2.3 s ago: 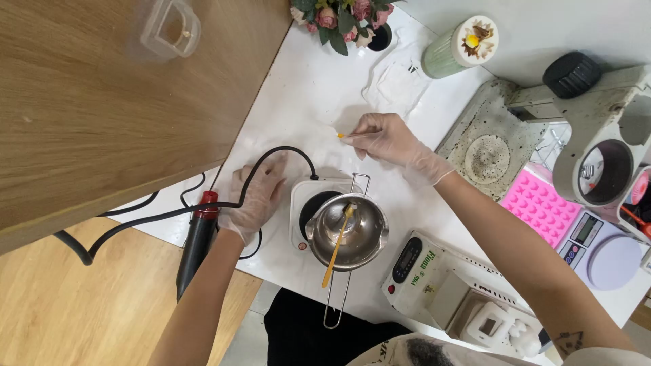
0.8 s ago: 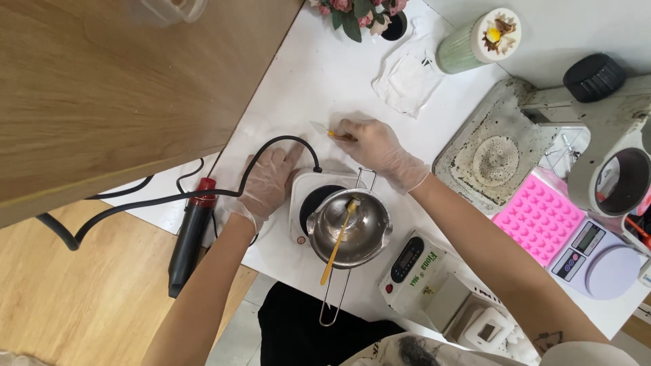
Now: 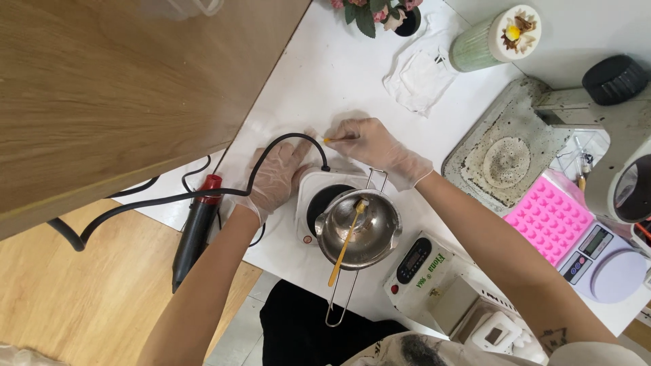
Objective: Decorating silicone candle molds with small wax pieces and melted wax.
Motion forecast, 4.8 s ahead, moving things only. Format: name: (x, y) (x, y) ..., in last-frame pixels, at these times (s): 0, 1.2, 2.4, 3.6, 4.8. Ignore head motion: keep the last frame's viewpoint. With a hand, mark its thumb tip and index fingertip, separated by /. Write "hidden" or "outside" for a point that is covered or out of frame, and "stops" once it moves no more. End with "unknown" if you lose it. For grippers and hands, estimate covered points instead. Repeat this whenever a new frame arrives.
yellow-handled craft knife: (332, 140) (396, 260) (431, 164) (357, 131) (431, 279)
left hand: (309, 168)/(308, 132) (373, 304)/(383, 268) (285, 208)/(281, 193) (289, 182)/(289, 148) (298, 285)/(271, 269)
right hand: (330, 145)/(334, 143) (404, 274)/(402, 264) (437, 177)/(434, 163) (361, 139)/(358, 138) (432, 295)/(441, 276)

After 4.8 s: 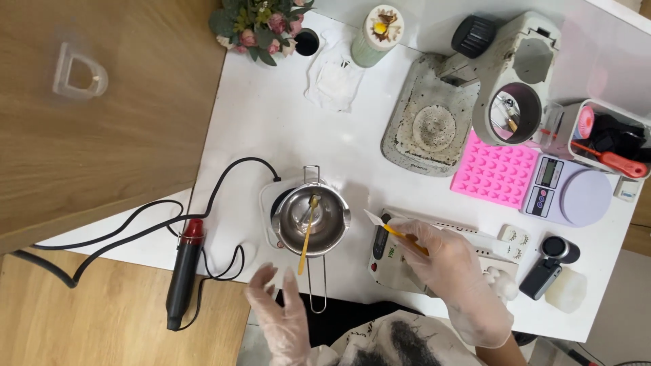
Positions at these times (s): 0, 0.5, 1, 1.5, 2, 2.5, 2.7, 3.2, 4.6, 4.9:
yellow-handled craft knife: (393, 231) (424, 242) (479, 304) (556, 317) (590, 300) (542, 277) (498, 295) (399, 291) (331, 241) (330, 238)
white square wax frame: (459, 273) (459, 273) (459, 273) (459, 273) (449, 264) (440, 276) (410, 280) (354, 290) (308, 225) (307, 222)
left hand: (289, 271)/(265, 265) (304, 266)/(323, 273) (293, 250)/(307, 248) (223, 337)/(205, 321) (445, 260)/(441, 234) (430, 271)/(424, 252) (389, 273)/(394, 246) (305, 276)/(341, 226) (289, 207)/(312, 195) (291, 206)/(311, 194)
right hand: (397, 244)/(400, 225) (427, 259)/(430, 238) (478, 321)/(484, 299) (547, 330)/(549, 313) (588, 313)/(575, 295) (549, 290)/(531, 274) (514, 307)/(500, 285) (411, 305)/(401, 280) (337, 250)/(337, 235) (334, 246)/(333, 230)

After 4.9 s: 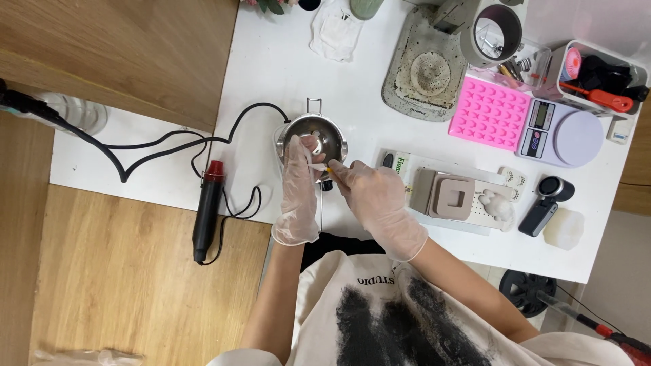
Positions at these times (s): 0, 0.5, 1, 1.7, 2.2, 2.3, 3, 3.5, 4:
yellow-handled craft knife: (330, 170) (328, 168) (328, 165) (326, 164) (327, 161) (327, 161) (341, 167) (330, 157) (329, 153)
left hand: (293, 142)/(312, 138) (289, 140)/(308, 139) (289, 140)/(307, 139) (288, 142)/(306, 139) (287, 139)/(307, 140) (287, 139)/(307, 140) (278, 135)/(299, 133) (282, 135)/(322, 127) (298, 138)/(323, 134)
right hand: (334, 177)/(332, 163) (330, 171)/(331, 162) (331, 170)/(330, 160) (328, 168)/(329, 155) (330, 163)/(327, 152) (330, 163)/(327, 152) (345, 176)/(341, 157) (330, 160)/(333, 147) (330, 155)/(331, 144)

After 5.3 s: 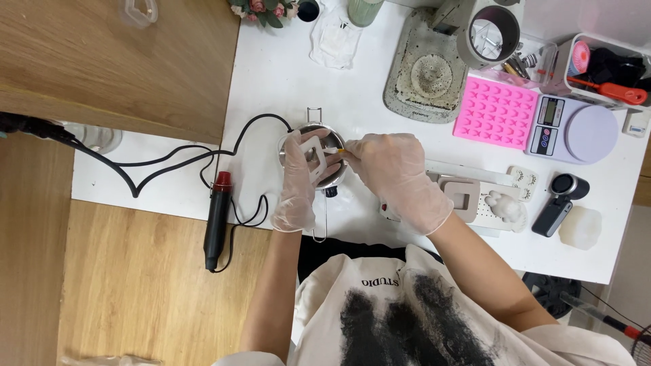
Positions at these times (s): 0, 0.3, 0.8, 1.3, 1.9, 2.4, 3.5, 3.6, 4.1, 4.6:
yellow-handled craft knife: (342, 151) (341, 163) (349, 158) (344, 154) (336, 157) (333, 161) (334, 162) (335, 162) (333, 163) (337, 167)
white square wax frame: (312, 159) (312, 160) (310, 162) (298, 162) (311, 166) stops
left hand: (290, 130)/(323, 136) (283, 134)/(319, 135) (280, 139)/(312, 135) (273, 136)/(312, 135) (274, 140)/(323, 136) (278, 142)/(326, 149) (289, 138)/(324, 148) (289, 140)/(327, 152) (297, 136)/(328, 152) (286, 137)/(327, 146)
right hand: (343, 156)/(354, 149) (343, 167)/(348, 156) (354, 162)/(360, 158) (345, 159)/(350, 156) (339, 162)/(339, 149) (339, 165)/(338, 151) (335, 168)/(341, 155) (337, 167)/(342, 154) (342, 167)/(335, 154) (343, 170)/(345, 159)

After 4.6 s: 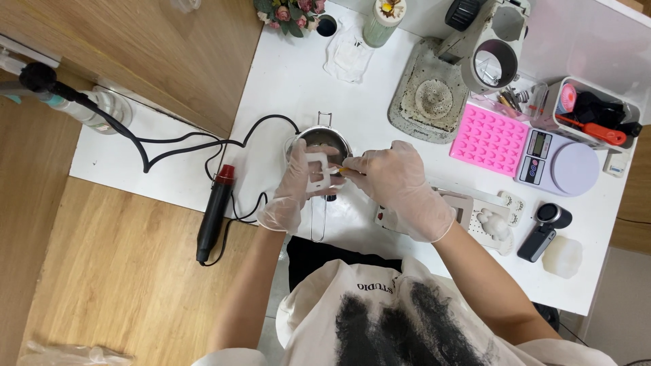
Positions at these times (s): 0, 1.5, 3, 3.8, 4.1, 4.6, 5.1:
yellow-handled craft knife: (342, 171) (536, 252) (518, 202) (538, 211) (546, 207) (549, 215) (510, 219)
white square wax frame: (316, 172) (378, 210) (471, 229) (479, 208) (490, 200) (482, 210) (438, 214)
left hand: (298, 137)/(333, 152) (378, 182)/(392, 186) (467, 216)/(469, 197) outside outside (490, 201)/(473, 165) (435, 210)/(435, 186)
right hand: (348, 174)/(349, 164) (491, 250)/(528, 239) (485, 211)/(496, 221) (508, 207)/(512, 214) (520, 202)/(520, 215) (513, 212)/(516, 220) (501, 222)/(484, 223)

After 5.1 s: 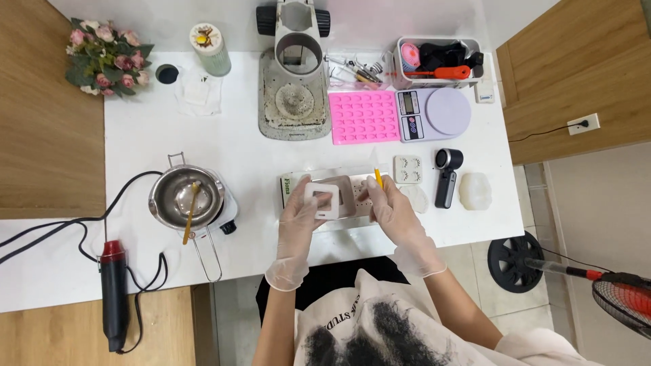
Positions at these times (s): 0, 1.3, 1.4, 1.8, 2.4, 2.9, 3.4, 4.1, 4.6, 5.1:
yellow-handled craft knife: (378, 177) (401, 165) (414, 157) (406, 176) (405, 163) (391, 193) (394, 170) (398, 164) (369, 180) (352, 183)
white square wax frame: (321, 201) (317, 197) (316, 197) (324, 193) (342, 193) (303, 204) (328, 205) (336, 201) (330, 203) (327, 203)
small white animal-shaped wax figure: hidden (389, 174) (401, 166) (404, 164) (385, 174) (383, 186) (380, 191) (377, 183) (344, 197) (328, 196)
left hand: (314, 199)/(309, 177) (308, 197)/(300, 180) (307, 197)/(299, 179) (314, 194)/(306, 175) (333, 196)/(330, 177) (293, 204)/(290, 194) (311, 198)/(315, 202) (332, 205)/(313, 192) (344, 220)/(304, 178) (344, 219)/(318, 181)
right hand: (368, 184)/(364, 190) (381, 182)/(396, 164) (399, 173)/(398, 159) (416, 146)/(394, 166) (391, 170)/(381, 169) (398, 173)/(378, 176) (398, 176)/(380, 179) (394, 169)/(374, 164) (353, 204)/(343, 181) (343, 205)/(331, 187)

